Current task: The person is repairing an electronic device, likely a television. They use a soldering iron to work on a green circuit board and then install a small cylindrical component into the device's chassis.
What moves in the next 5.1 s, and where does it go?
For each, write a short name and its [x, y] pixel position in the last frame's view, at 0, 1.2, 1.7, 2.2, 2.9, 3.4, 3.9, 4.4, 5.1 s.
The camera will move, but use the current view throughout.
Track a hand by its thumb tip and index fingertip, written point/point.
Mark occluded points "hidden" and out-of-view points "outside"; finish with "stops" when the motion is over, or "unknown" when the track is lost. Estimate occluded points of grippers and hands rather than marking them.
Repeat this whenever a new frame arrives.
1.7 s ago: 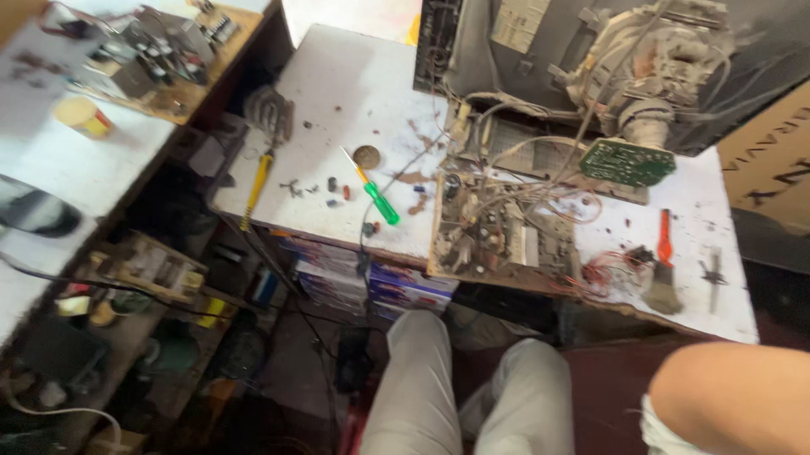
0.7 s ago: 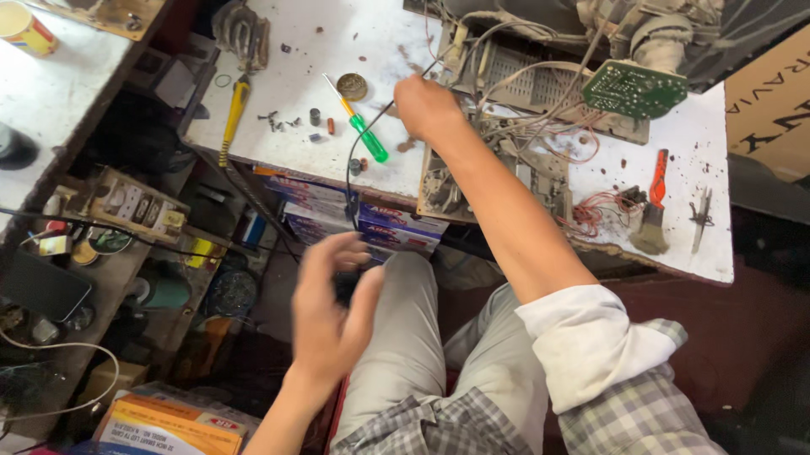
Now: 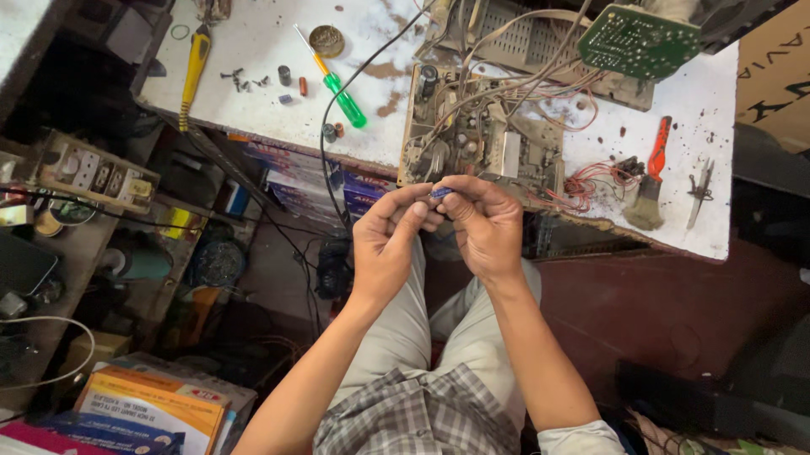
small blue capacitor: [440, 193] outside hidden hidden [549, 181] [537, 195] [554, 176] [536, 182] hidden
left hand: [420, 205]/[427, 186] [301, 20]/outside [332, 33]/[317, 24] [324, 33]/[314, 15] [382, 197]/[370, 172] [462, 202]/[440, 193] [496, 181]/[468, 179] [498, 194]/[465, 183] [494, 197]/[459, 189]
right hand: [450, 200]/[449, 183] [334, 0]/outside [340, 6]/outside outside [556, 186]/[559, 173] [542, 202]/[544, 188] [557, 186]/[564, 172] [541, 191]/[548, 174] [471, 176]/[474, 162]

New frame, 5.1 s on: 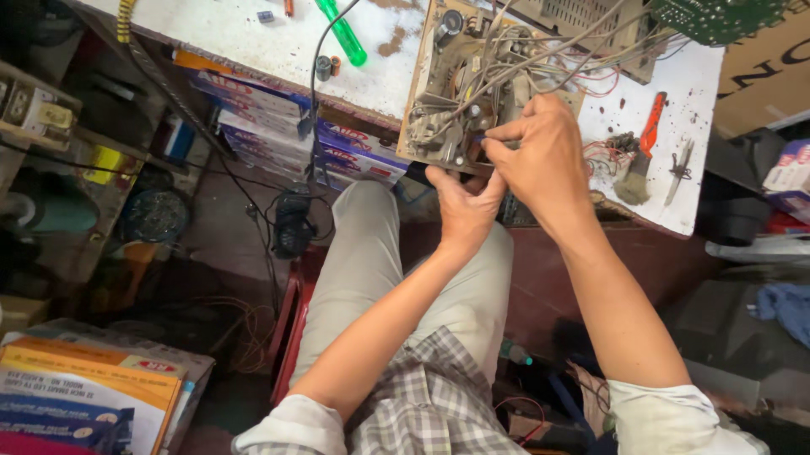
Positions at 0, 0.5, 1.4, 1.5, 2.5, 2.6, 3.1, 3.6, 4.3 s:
left hand: [503, 166]/[463, 156] [512, 168]/[466, 154] [518, 154]/[457, 157] stops
right hand: [488, 143]/[492, 128] [477, 139]/[481, 128] [490, 132]/[507, 129] [497, 130]/[508, 131] [499, 136]/[493, 136] [498, 137]/[495, 137] [501, 133]/[500, 137] [498, 135]/[504, 136] [508, 132]/[518, 135]

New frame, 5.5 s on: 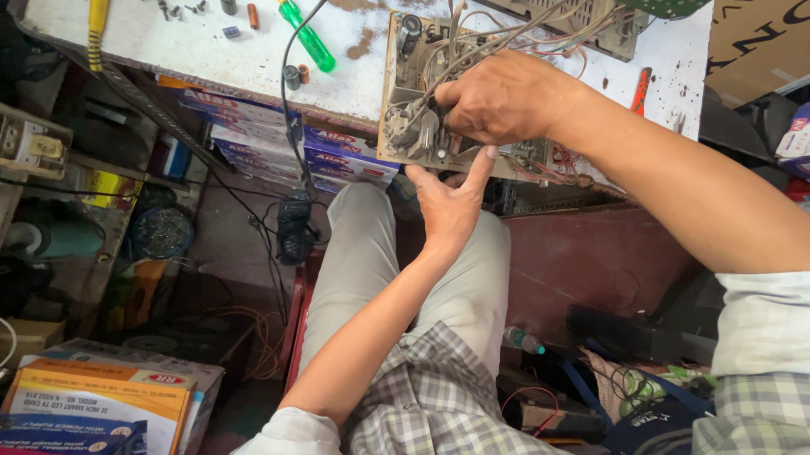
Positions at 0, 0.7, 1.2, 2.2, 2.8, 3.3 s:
left hand: [490, 152]/[433, 142] [490, 151]/[437, 144] [491, 153]/[440, 148] [416, 177]/[395, 109] [438, 162]/[459, 131] [430, 161]/[459, 126]
right hand: [467, 129]/[488, 128] [464, 129]/[470, 135] [464, 130]/[471, 130] [476, 159]/[463, 131] [533, 160]/[542, 128] [538, 192]/[565, 163]

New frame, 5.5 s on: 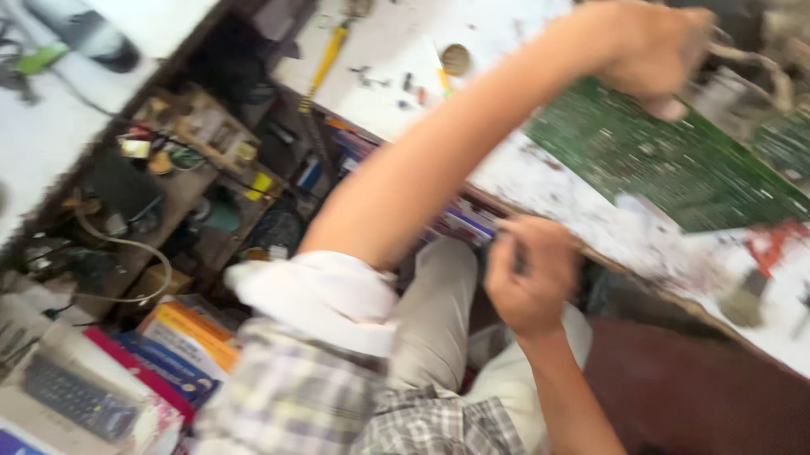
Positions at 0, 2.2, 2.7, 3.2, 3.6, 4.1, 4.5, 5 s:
yellow soldering iron: [337, 40] [779, 355] [781, 353] [809, 402] [698, 248] [691, 244] [686, 239] [686, 238]
right hand: [508, 233]/[507, 224] [768, 350]/[752, 355] [775, 351]/[759, 357] outside/[788, 405] [716, 259]/[704, 254] [710, 256]/[699, 248] [704, 249]/[698, 241] [692, 252]/[696, 243]

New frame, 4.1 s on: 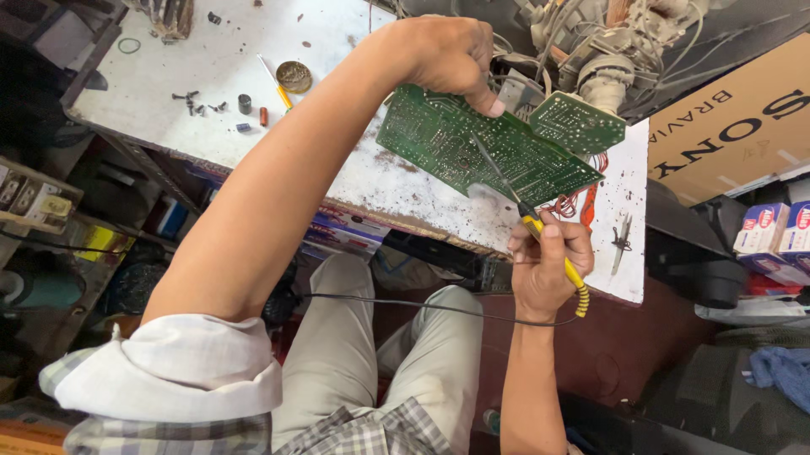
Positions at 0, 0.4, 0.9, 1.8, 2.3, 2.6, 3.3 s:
yellow soldering iron: [534, 224] [530, 219] [530, 219] [514, 225] [525, 220] stops
right hand: [553, 228]/[545, 222] [548, 223]/[543, 216] [540, 227]/[542, 218] [519, 234]/[524, 225] [542, 225]/[539, 218] stops

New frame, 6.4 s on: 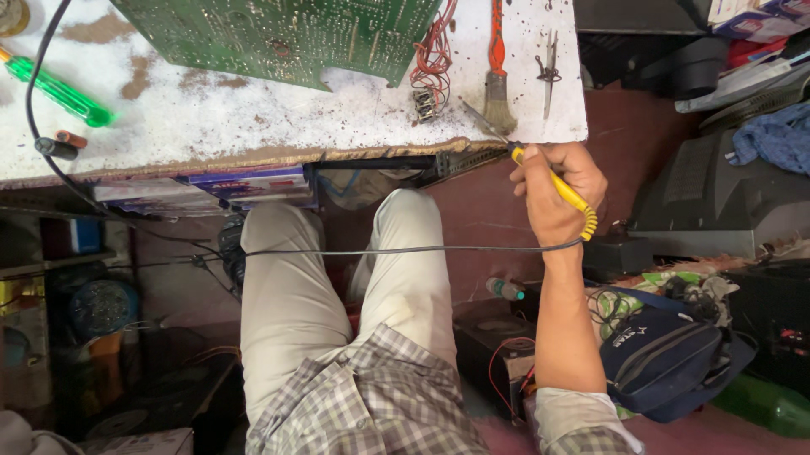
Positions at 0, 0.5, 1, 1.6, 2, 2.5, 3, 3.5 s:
yellow soldering iron: [523, 157] [530, 155] [550, 195] [372, 105] [366, 106] [361, 103] [353, 107] [344, 115]
right hand: [532, 148]/[532, 160] [542, 146]/[539, 159] [564, 183]/[562, 188] [378, 118]/[382, 106] [373, 119]/[376, 105] [366, 116]/[367, 101] [353, 117]/[357, 105] [344, 130]/[338, 118]

